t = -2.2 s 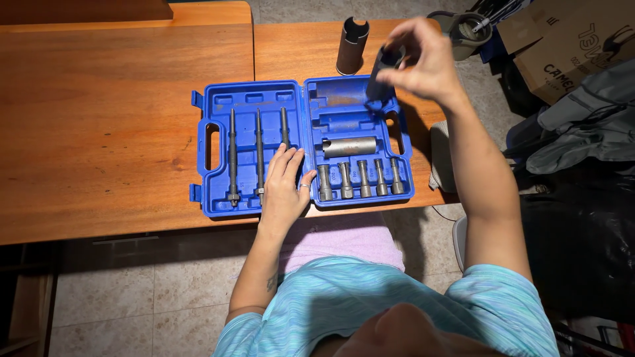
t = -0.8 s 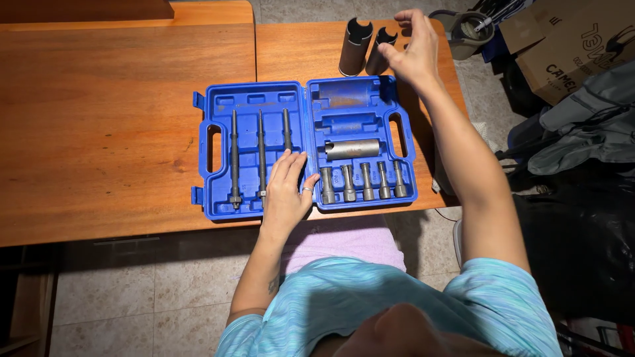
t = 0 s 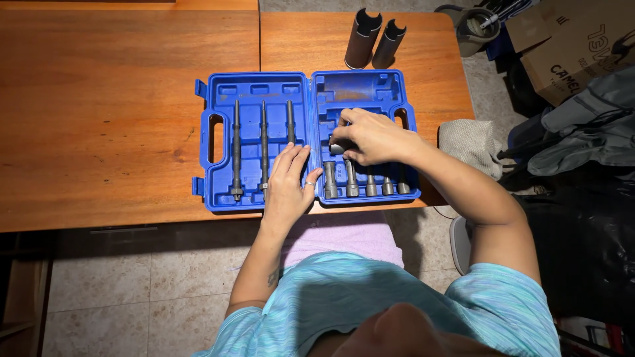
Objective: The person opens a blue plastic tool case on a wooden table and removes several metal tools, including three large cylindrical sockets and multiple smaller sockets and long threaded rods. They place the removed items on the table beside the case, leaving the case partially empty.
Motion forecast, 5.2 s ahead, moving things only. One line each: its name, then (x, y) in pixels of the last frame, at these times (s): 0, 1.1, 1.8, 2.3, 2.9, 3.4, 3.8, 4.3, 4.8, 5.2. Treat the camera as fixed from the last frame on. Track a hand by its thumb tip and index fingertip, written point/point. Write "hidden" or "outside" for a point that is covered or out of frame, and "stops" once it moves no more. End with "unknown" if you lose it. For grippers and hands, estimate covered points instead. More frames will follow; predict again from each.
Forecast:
slim silver cylindrical socket: (347, 145) (406, 77) (410, 49) stops
left hand: (317, 170)/(307, 148) (318, 170)/(305, 148) (319, 171)/(306, 148) (318, 171)/(307, 149) (309, 166)/(306, 148) (310, 166)/(306, 147) (311, 166)/(306, 148) (314, 164)/(304, 143) (346, 213)/(323, 147) (344, 213)/(313, 140)
right hand: (347, 158)/(333, 144) (404, 77)/(425, 45) (406, 48)/(426, 20) (404, 52)/(422, 23) (367, 136)/(359, 120) (356, 177)/(343, 160) (352, 178)/(344, 161) (349, 181)/(340, 160) (341, 178)/(334, 158) (332, 181)/(329, 162)

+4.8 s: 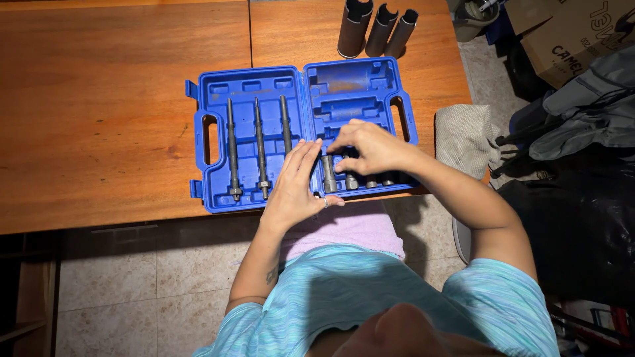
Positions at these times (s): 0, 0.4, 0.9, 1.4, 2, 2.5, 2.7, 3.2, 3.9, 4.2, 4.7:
left hand: (344, 207)/(320, 141) (342, 207)/(309, 133) (343, 204)/(298, 131) stops
right hand: (339, 171)/(332, 151) (330, 174)/(327, 155) (330, 174)/(328, 154) (330, 175)/(328, 155) (331, 179)/(329, 156) (339, 176)/(328, 162) (348, 191)/(333, 190) (345, 194)/(342, 187) (340, 172)/(332, 163) (333, 172)/(329, 153) (331, 177)/(333, 155)

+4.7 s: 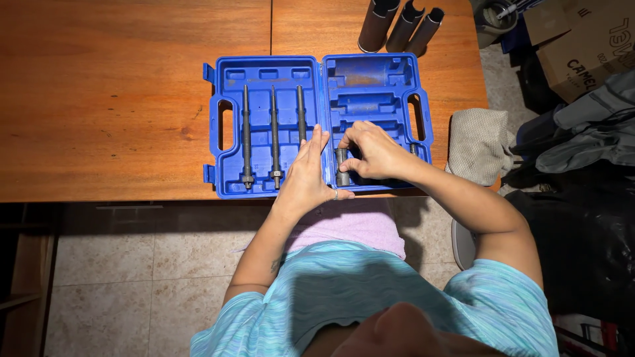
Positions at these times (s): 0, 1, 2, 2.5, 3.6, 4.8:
left hand: (352, 199)/(314, 123) (352, 198)/(314, 123) (347, 199)/(315, 125) (351, 200)/(333, 135) (346, 199)/(339, 145) (351, 200)/(338, 145)
right hand: (341, 171)/(344, 150) (357, 168)/(346, 152) (354, 187)/(349, 181) (372, 156)/(368, 138) (365, 183)/(361, 146) (370, 184)/(359, 140)

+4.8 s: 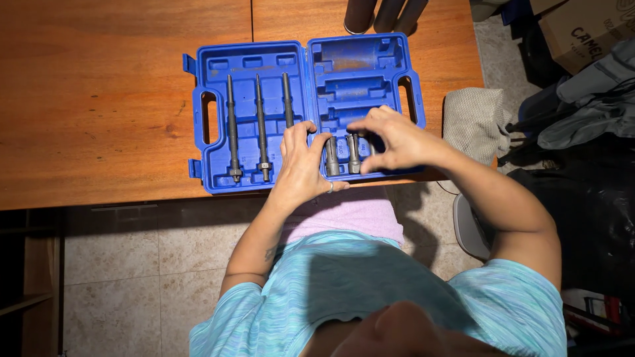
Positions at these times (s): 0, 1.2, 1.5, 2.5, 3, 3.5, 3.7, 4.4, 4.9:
left hand: (346, 190)/(330, 135) (343, 191)/(330, 135) (344, 192)/(331, 137) (353, 192)/(338, 137) (338, 177)/(329, 133) (335, 176)/(328, 140) (340, 177)/(330, 136) (334, 189)/(325, 167) (334, 189)/(330, 170)
right hand: (365, 174)/(351, 129) (365, 171)/(350, 169) (360, 172)/(350, 171) (393, 157)/(387, 144) (380, 171)/(377, 129) (378, 174)/(377, 129) (376, 174)/(375, 133) (341, 188)/(340, 170) (345, 189)/(340, 171)

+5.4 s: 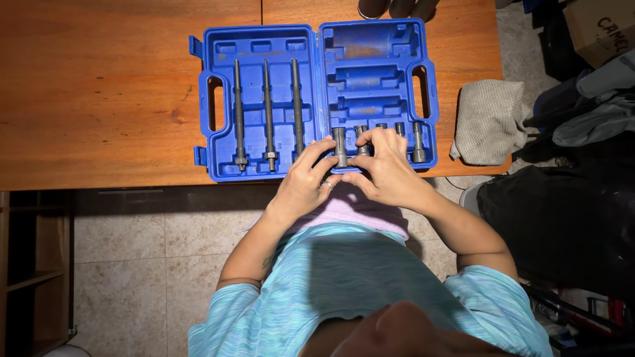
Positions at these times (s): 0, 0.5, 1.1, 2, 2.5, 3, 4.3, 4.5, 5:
left hand: (339, 179)/(337, 160) (339, 176)/(330, 167) (260, 148)/(259, 136) (263, 151)/(261, 140) (260, 152)/(257, 140) (259, 152)/(257, 141) (276, 54)/(292, 51) (279, 53)/(289, 48) (289, 47)/(293, 42)
right hand: (345, 183)/(351, 163) (337, 174)/(348, 162) (311, 165)/(300, 158) (311, 164)/(295, 156) (300, 166)/(294, 167) (299, 171)/(292, 168) (325, 170)/(329, 146) stops

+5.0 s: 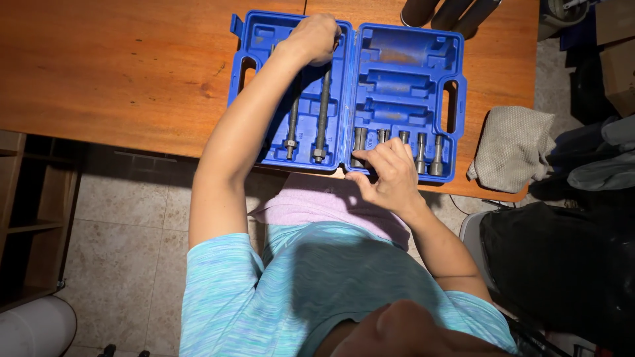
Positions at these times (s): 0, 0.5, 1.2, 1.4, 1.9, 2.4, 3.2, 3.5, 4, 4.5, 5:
left hand: (328, 45)/(333, 41) (317, 51)/(333, 45) (328, 46)/(326, 45) (328, 44)/(326, 45) (313, 49)/(324, 40) (315, 48)/(332, 46) (325, 53)/(327, 47) (338, 50)/(327, 48) (313, 13)/(306, 13) (311, 11)/(305, 8) (310, 11)/(300, 11)
right hand: (347, 177)/(358, 155) (351, 175)/(360, 155) (350, 173)/(361, 154) (351, 173)/(362, 154) (354, 172)/(364, 153) (353, 173)/(363, 152) (352, 172)/(363, 152) (350, 172)/(361, 152) (363, 71)/(358, 63) (328, 42)/(328, 39) (323, 41)/(333, 26)

